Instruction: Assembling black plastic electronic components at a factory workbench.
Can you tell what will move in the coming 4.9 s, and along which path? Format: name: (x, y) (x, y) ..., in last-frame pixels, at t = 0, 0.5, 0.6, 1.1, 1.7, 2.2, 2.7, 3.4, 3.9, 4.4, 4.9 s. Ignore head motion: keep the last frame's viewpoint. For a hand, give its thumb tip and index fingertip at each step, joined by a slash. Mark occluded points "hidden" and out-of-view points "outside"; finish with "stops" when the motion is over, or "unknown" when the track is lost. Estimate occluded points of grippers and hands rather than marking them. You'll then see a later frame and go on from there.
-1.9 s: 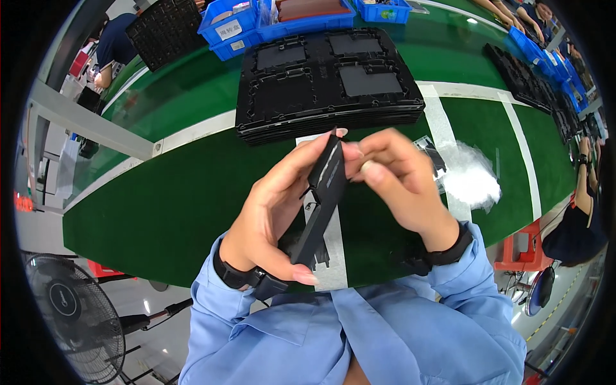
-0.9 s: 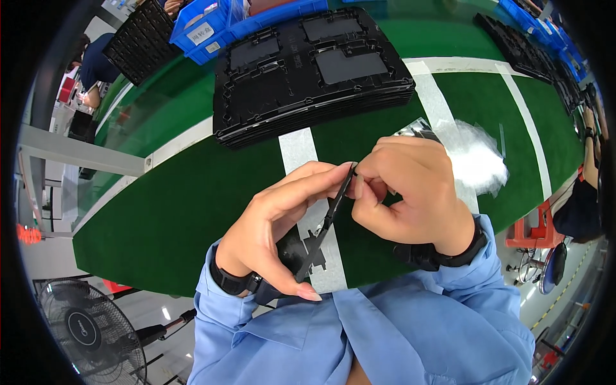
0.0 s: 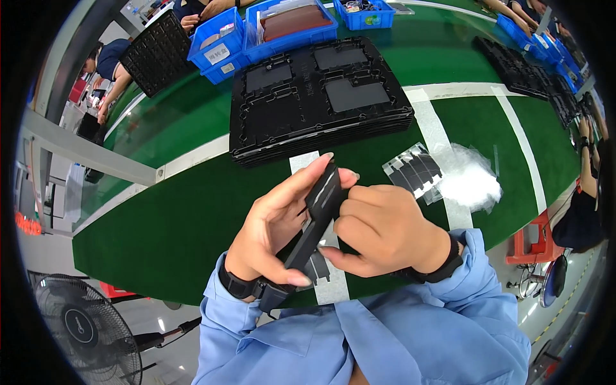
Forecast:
black L-shaped plastic plate: (319, 218) (326, 180) (322, 175) (320, 183) (353, 198) (339, 201) (353, 203) (353, 203) (353, 204) (340, 196) (324, 180)
left hand: (306, 287)/(326, 156) (290, 174)/(293, 144) (291, 173)/(289, 144) (295, 190)/(291, 164) (329, 203)/(329, 185) (333, 197)/(328, 187) (335, 203)/(332, 193) (333, 204)/(330, 194) (336, 206)/(333, 194) (317, 199)/(314, 181) (298, 188)/(288, 154)
right hand: (342, 241)/(347, 232) (347, 191)/(360, 193) (352, 177)/(344, 186) (364, 176)/(337, 189) (353, 168)/(367, 172) (345, 185)/(360, 192) (354, 171)/(371, 178) (354, 172)/(373, 178) (353, 171)/(372, 179) (376, 141)/(377, 139) (366, 176)/(372, 178)

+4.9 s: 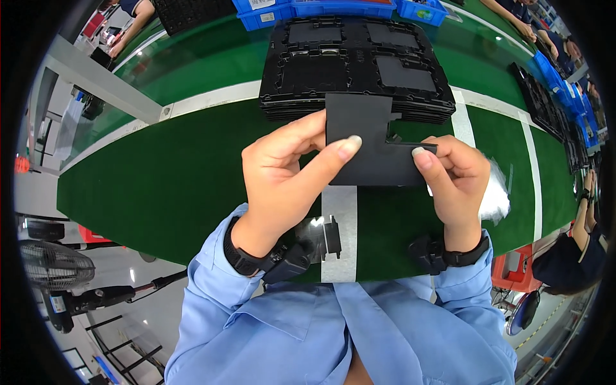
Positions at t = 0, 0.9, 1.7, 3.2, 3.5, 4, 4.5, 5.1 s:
black L-shaped plastic plate: (373, 147) (369, 178) (371, 186) (364, 216) (365, 220) (364, 212) (360, 217) (354, 239)
left hand: (349, 148)/(346, 110) (374, 163)/(362, 132) (376, 173)/(369, 146) (365, 214)/(361, 179) (368, 221)/(363, 182) (366, 210)/(364, 171) (353, 221)/(374, 167) (357, 243)/(389, 199)
right hand: (412, 155)/(416, 159) (397, 174)/(403, 171) (401, 173)/(403, 176) (382, 229)/(397, 219) (384, 228)/(397, 221) (393, 213)/(396, 210) (396, 213)/(408, 157) (377, 250)/(364, 199)

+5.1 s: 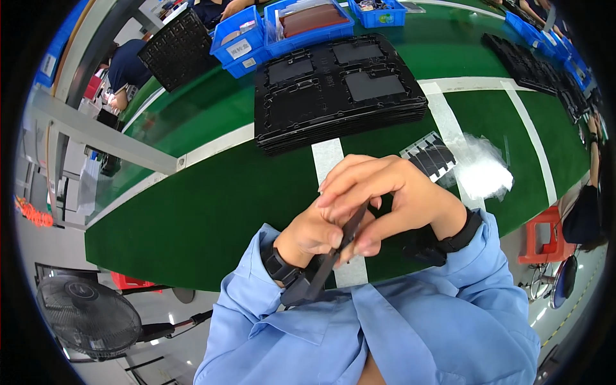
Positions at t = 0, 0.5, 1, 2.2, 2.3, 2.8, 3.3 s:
black L-shaped plastic plate: (345, 239) (363, 186) (373, 181) (362, 164) (347, 176) (347, 179) (351, 179)
left hand: (343, 240)/(375, 200) (323, 212)/(361, 206) (361, 205)/(364, 198) (305, 189)/(332, 136) (267, 187)/(344, 126) (303, 222)/(346, 125) (340, 209)/(340, 126)
right hand: (367, 246)/(343, 203) (380, 178)/(385, 172) (370, 175)/(362, 164) (377, 149)/(362, 151) (364, 162)/(352, 167) (361, 167)/(352, 171) (361, 171)/(355, 175)

